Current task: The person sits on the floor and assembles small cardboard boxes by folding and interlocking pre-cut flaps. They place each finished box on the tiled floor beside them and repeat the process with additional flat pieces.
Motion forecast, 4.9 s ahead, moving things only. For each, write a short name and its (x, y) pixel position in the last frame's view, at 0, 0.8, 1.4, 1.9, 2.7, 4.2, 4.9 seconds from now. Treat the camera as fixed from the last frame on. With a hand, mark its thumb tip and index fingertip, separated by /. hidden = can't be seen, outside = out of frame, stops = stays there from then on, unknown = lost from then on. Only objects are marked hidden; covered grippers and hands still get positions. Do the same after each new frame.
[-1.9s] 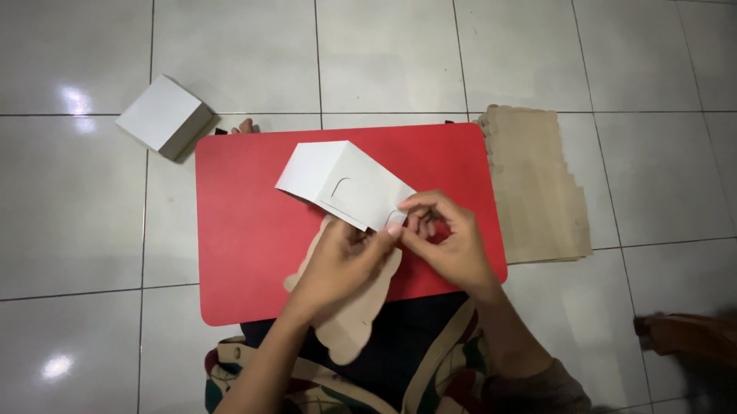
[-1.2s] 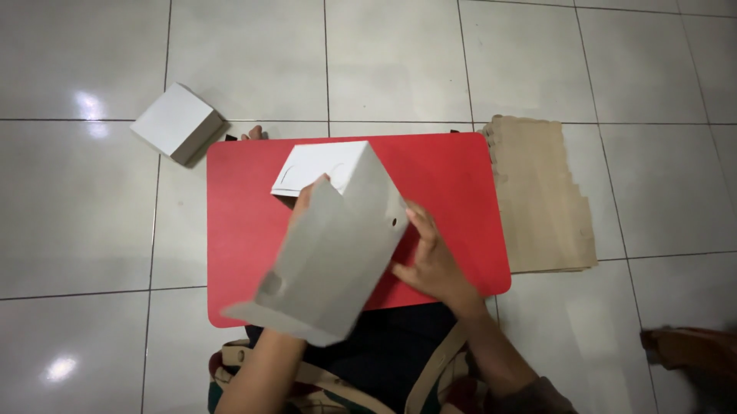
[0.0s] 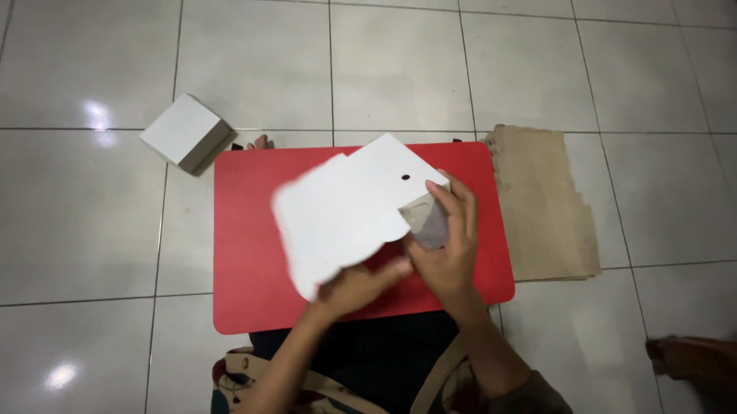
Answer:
white cardboard box: (363, 209) (357, 207) (381, 216) (373, 211) (365, 209) (409, 205) (398, 216)
left hand: (397, 223)/(382, 208) (391, 242)/(382, 238) (417, 270)/(413, 219) (392, 223)/(394, 218) (394, 230)/(394, 206) (360, 248)/(359, 243) (366, 268)/(380, 251)
right hand: (405, 222)/(432, 184) (399, 253)/(421, 215) (411, 233)/(426, 219) (406, 231)/(415, 231) (402, 229)/(408, 227) (393, 250)/(397, 246) (393, 267)/(397, 269)

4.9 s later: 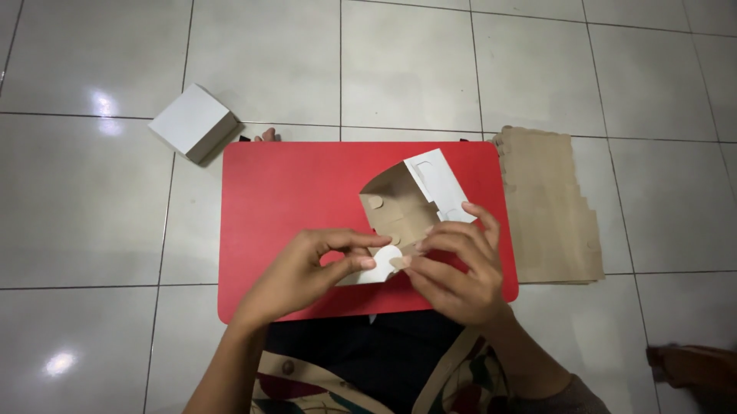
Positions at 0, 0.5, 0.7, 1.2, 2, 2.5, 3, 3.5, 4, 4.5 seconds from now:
white cardboard box: (409, 213) (411, 213) (417, 211) (416, 208) (387, 238) (390, 217) (391, 215) (385, 236) stops
left hand: (376, 264)/(389, 247) (388, 262)/(402, 246) (388, 263)/(404, 242) (392, 273)/(396, 216) (372, 193)/(375, 192) (339, 204)/(314, 173) (330, 193)/(355, 161) (338, 237)/(341, 227) (345, 280)/(362, 224) (343, 281)/(373, 221)
right hand: (402, 263)/(406, 265) (405, 253)/(408, 255) (403, 252)/(405, 249) (411, 247)/(413, 241) (408, 289)/(452, 199) (441, 225)/(452, 188) (461, 204)/(452, 169) (433, 265)/(427, 247) (421, 271)/(439, 234) (423, 266)/(441, 231)

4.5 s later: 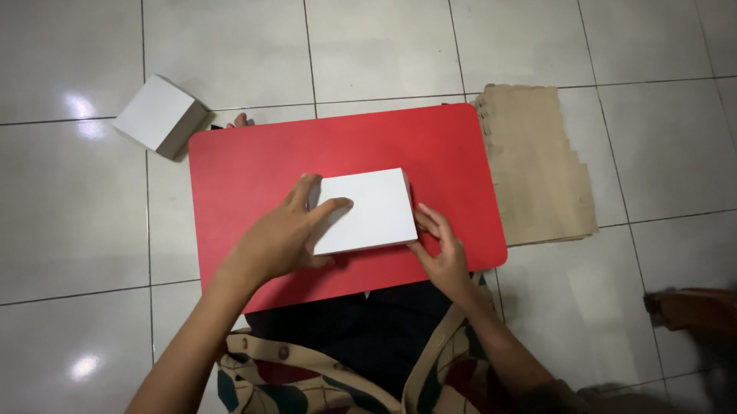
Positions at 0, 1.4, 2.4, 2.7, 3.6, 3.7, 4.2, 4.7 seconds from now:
white cardboard box: (364, 213) (362, 210) (370, 192) (366, 187) (360, 185) (359, 186) (351, 188) (242, 136)
left hand: (325, 266)/(348, 202) (361, 291)/(349, 207) (409, 231)/(396, 170) (408, 226)/(402, 170) (405, 232)/(401, 169) (403, 231)/(399, 170) (331, 204)/(295, 171) (210, 139)/(155, 108)
right hand: (408, 242)/(423, 205) (412, 239)/(426, 199) (415, 226)/(418, 214) (415, 220)/(412, 213) (421, 203)/(423, 180) (409, 192)/(413, 160) (401, 191)/(398, 165) (326, 133)/(324, 110)

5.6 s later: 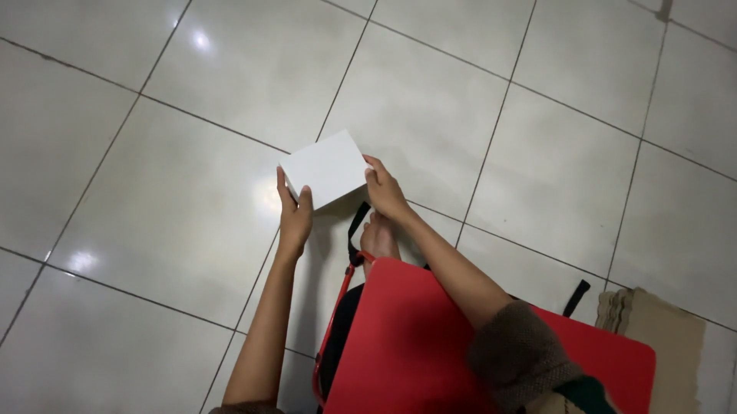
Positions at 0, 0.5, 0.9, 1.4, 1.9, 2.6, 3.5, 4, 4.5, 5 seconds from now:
white cardboard box: (326, 169) (329, 168) (370, 251) stops
pre-cut cardboard box blank: hidden hidden hidden (417, 188) (409, 174) (407, 163) (471, 408) outside outside outside
left hand: (307, 184)/(276, 165) (310, 186)/(278, 169) (253, 199)/(182, 183) (425, 201)/(425, 179) (439, 270)/(436, 218) (429, 200)/(428, 202) outside outside outside outside
right hand: (367, 168)/(362, 152) (370, 165)/(363, 149) (346, 182)/(352, 141) (466, 213)/(478, 184) (449, 230)/(469, 207) (503, 219)/(492, 221) outside outside outside outside

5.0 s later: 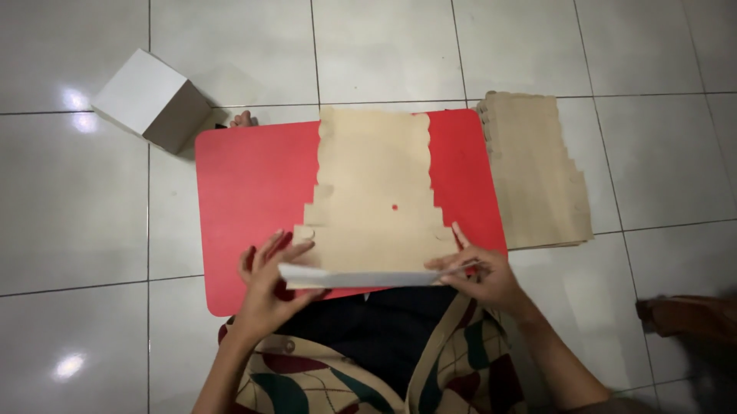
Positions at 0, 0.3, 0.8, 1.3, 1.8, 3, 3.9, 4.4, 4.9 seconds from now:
pre-cut cardboard box blank: (374, 207) (379, 223) (364, 224) (367, 225) (365, 212) (374, 219) (372, 200) (363, 205) (342, 200)
left hand: (325, 295)/(310, 250) (336, 263)/(320, 252) (366, 237)/(353, 203) (376, 239)/(363, 203) (362, 192)/(356, 146) (343, 185)/(337, 171) (256, 154)/(240, 105) (419, 296)/(399, 294) (363, 282)/(356, 284)
right hand: (432, 284)/(447, 274) (457, 214)/(478, 182) (399, 198)/(403, 177) (373, 216)/(368, 188) (378, 194)/(367, 132) (419, 190)/(431, 164) (448, 219)/(458, 223) (443, 235)/(432, 249) (423, 202)/(435, 183)

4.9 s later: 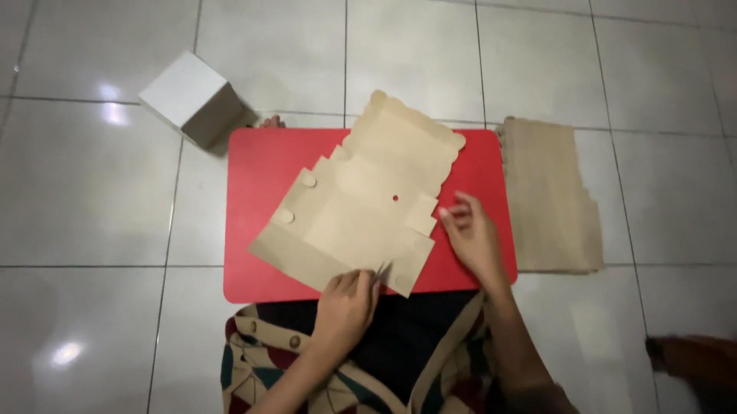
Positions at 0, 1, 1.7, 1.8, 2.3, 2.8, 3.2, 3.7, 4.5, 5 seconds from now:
pre-cut cardboard box blank: (366, 201) (364, 201) (375, 197) (380, 198) (374, 185) (369, 195) (385, 190) (368, 199) stops
left hand: (378, 282)/(371, 283) (399, 242)/(400, 227) (397, 211)/(390, 205) (385, 208)/(385, 201) (406, 203)/(404, 202) (407, 219)/(404, 212) (394, 196)/(403, 194) (399, 209)/(400, 211) (406, 226)/(388, 223) (410, 225)/(389, 209)
right hand: (442, 211)/(454, 195) (401, 244)/(411, 236) (437, 226)/(439, 227) (437, 227)/(443, 229) (416, 207)/(431, 217) (421, 209)/(432, 215) (422, 204)/(429, 196) (406, 210)/(418, 191) (396, 222)/(430, 196) (419, 216)/(419, 210)

